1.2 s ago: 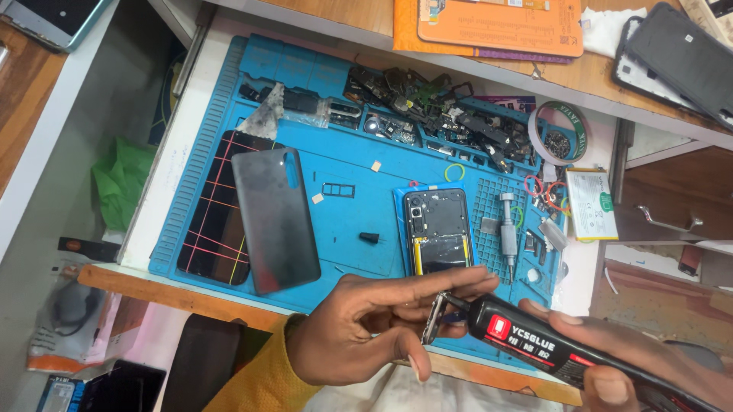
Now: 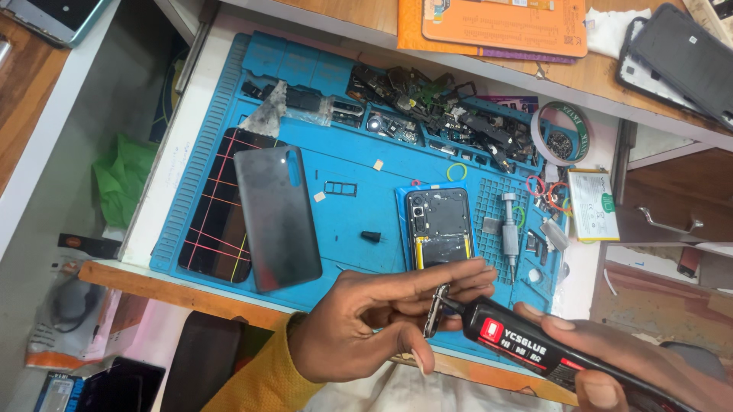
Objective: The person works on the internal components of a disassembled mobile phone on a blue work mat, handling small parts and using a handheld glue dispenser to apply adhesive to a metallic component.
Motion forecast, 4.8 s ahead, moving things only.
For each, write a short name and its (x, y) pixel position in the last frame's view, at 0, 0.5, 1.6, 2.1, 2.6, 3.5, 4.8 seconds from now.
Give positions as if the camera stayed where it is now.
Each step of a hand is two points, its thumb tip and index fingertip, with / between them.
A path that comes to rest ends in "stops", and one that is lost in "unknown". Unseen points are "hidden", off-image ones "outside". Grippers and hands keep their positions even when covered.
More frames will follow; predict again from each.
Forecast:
black YCSGLUE glue tube: (573, 362) (584, 234) (588, 350) (589, 351) (588, 352) (584, 358) (579, 364)
left hand: (435, 340)/(466, 257) (410, 332)/(468, 262) (433, 370)/(470, 262) (439, 375)/(469, 269) (435, 364)/(474, 276) (428, 370)/(470, 261) (415, 358)/(468, 256)
right hand: (583, 370)/(558, 327) (618, 247)/(564, 236) (619, 339)/(560, 303) (626, 369)/(583, 308) (617, 336)/(556, 300) (621, 372)/(565, 310) (558, 322)/(518, 334)

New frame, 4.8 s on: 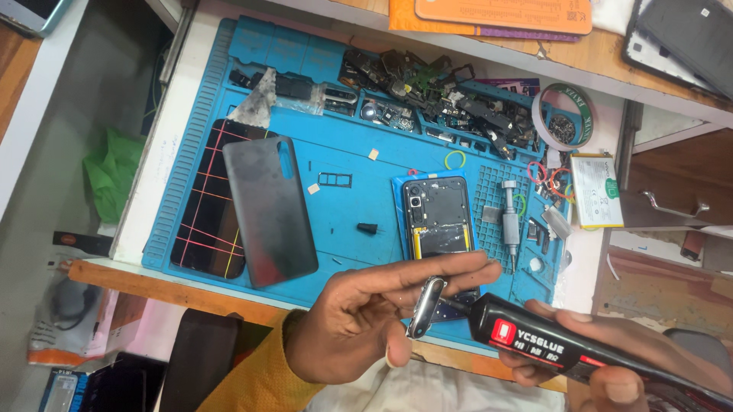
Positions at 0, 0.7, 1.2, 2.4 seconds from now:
black YCSGLUE glue tube: (582, 355) (575, 359) (568, 365) (569, 369)
left hand: (408, 359)/(466, 249) (394, 348)/(459, 246) (391, 346)/(461, 247) (385, 346)/(456, 244)
right hand: (560, 312)/(520, 325) (563, 322)/(524, 326) (549, 326)/(522, 362) (548, 324)/(524, 366)

